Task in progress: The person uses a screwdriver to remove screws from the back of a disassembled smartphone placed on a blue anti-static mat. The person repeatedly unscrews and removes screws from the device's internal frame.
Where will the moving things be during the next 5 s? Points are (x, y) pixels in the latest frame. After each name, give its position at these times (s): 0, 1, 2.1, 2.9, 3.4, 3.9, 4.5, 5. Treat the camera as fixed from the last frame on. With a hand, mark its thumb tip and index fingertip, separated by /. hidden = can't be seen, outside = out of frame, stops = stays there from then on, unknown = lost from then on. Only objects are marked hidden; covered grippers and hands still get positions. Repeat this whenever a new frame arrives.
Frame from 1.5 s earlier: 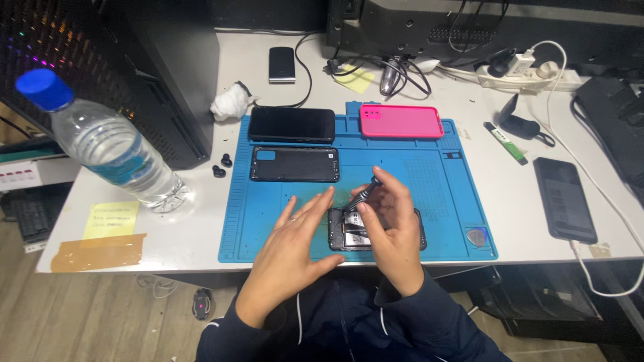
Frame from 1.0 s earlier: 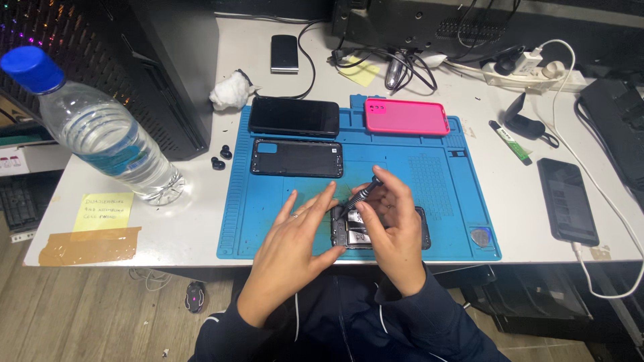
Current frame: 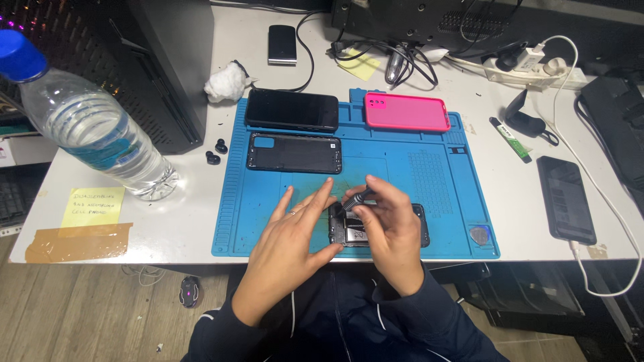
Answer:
black precision screwdriver: (355, 200) (356, 198) (322, 238) (355, 186) (350, 193) (344, 194) (350, 191) (351, 193)
right hand: (359, 208)/(368, 180) (359, 206)/(372, 176) (328, 244)/(316, 232) (355, 190)/(368, 158) (351, 201)/(358, 170) (337, 206)/(345, 168) (357, 195)/(357, 164) (357, 198)/(361, 167)

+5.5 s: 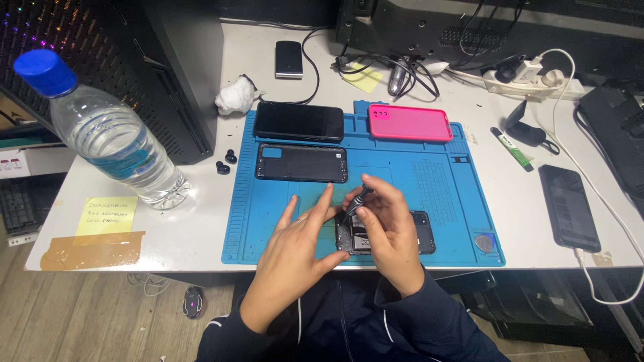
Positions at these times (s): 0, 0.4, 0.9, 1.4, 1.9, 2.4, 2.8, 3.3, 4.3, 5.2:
right hand: (360, 210)/(363, 180) (360, 210)/(363, 180) (361, 212)/(364, 182) (360, 212)/(362, 183) (360, 211)/(361, 183) (358, 213)/(361, 186) (360, 213)/(364, 188) (365, 205)/(372, 175) (356, 205)/(369, 167) (356, 218)/(371, 183)

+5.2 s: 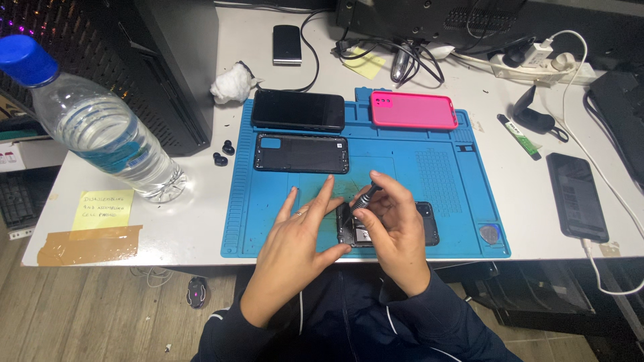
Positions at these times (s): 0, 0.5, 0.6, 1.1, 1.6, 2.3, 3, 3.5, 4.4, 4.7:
black precision screwdriver: (362, 200) (357, 201) (356, 201) (352, 203) (357, 200) (352, 203) (350, 210) (352, 214) (352, 211) (359, 203)
right hand: (357, 211)/(373, 175) (343, 215)/(359, 178) (348, 212)/(359, 176) (356, 215)/(354, 180) (347, 211)/(363, 175) (344, 219)/(356, 176) (343, 223)/(354, 184) (361, 218)/(355, 190) (361, 220)/(359, 187) (361, 214)/(366, 179)

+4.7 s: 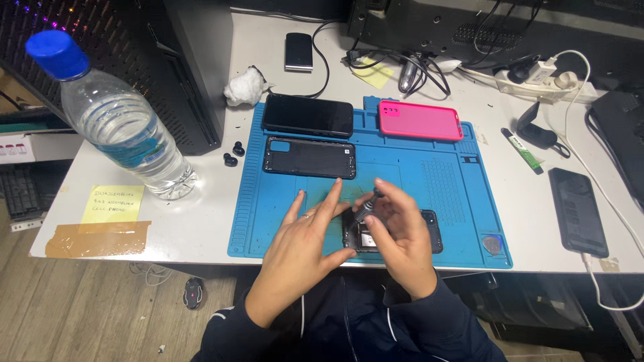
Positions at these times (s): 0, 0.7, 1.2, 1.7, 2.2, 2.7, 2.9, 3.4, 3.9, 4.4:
black precision screwdriver: (366, 207) (357, 238) (367, 233) (352, 290) (354, 289) (352, 293) (362, 277) (376, 206) (371, 210) (371, 210)
right hand: (368, 218)/(374, 183) (365, 243)/(367, 236) (371, 237)/(381, 221) (348, 303)/(347, 311) (353, 303)/(351, 303) (346, 305)/(347, 315) (367, 302)/(361, 266) (375, 216)/(391, 184) (369, 220)/(381, 188) (370, 221)/(383, 189)

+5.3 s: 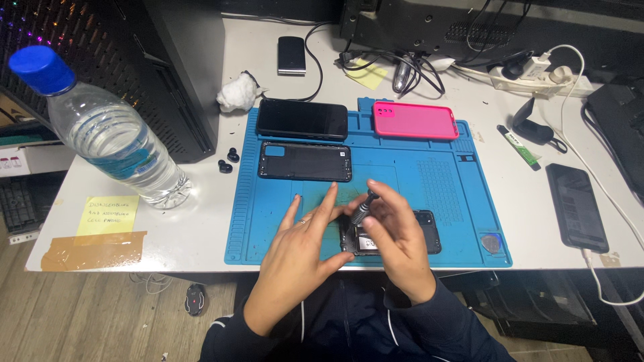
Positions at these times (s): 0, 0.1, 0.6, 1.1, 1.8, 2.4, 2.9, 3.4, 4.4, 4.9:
right hand: (366, 220)/(368, 185) (354, 223)/(368, 182) (369, 225)/(365, 198) (356, 221)/(369, 184) (364, 221)/(380, 184) (362, 224)/(379, 189) (361, 225)/(375, 192) (361, 228)/(370, 196) (366, 224)/(381, 195) (368, 223)/(377, 191)

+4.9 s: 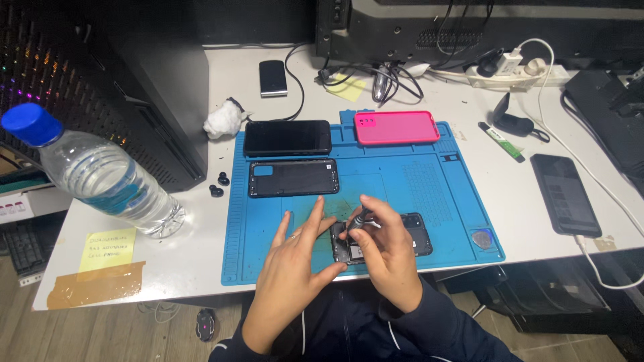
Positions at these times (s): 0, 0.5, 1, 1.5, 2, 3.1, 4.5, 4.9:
black precision screwdriver: (355, 222) (348, 217) (344, 220) (351, 214) (350, 217) (341, 223) (348, 219) (352, 217)
right hand: (355, 232)/(361, 200) (339, 226)/(347, 198) (351, 225)/(343, 199) (349, 225)/(350, 192) (344, 229)/(351, 195) (346, 237)/(337, 209) (352, 226)/(345, 194) (358, 225)/(356, 189)

